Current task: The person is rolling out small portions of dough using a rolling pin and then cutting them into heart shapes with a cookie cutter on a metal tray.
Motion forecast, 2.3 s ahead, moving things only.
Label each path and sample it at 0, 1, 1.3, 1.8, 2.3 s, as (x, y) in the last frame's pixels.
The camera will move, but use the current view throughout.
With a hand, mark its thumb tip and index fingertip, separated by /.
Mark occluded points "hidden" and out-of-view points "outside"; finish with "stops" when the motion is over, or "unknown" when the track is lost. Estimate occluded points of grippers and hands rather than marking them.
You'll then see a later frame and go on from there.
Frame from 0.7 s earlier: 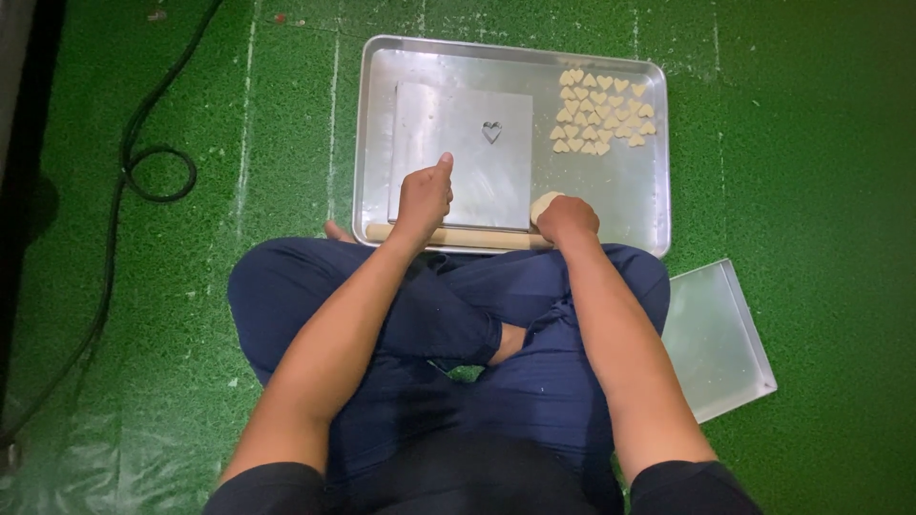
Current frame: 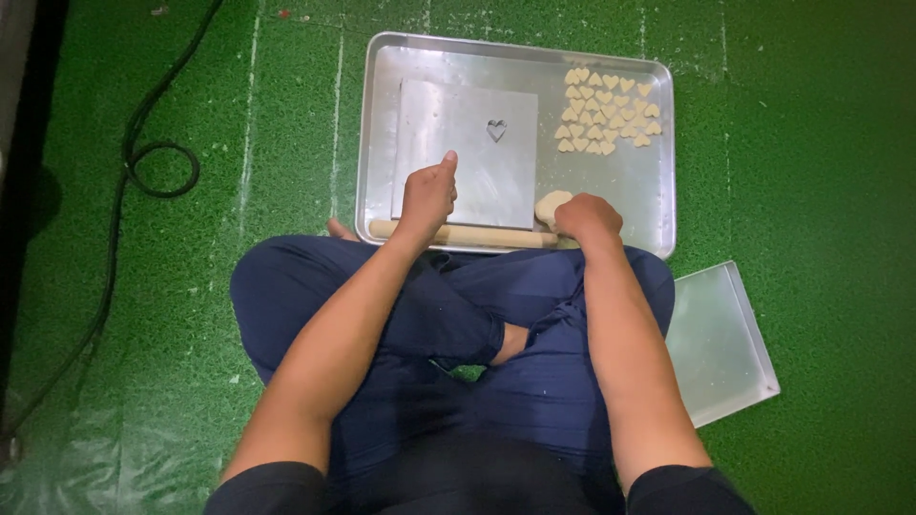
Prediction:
small piece of dough: hidden (571, 209) (469, 198) (472, 202) (474, 207)
left hand: (451, 152)/(452, 194) (443, 157)/(459, 182) (456, 171)/(474, 164) (450, 175)/(470, 171) (460, 179)/(485, 181)
right hand: (568, 211)/(577, 215) (578, 196)/(564, 198) (500, 203)/(496, 175) (469, 222)/(454, 200) (473, 211)/(471, 197)

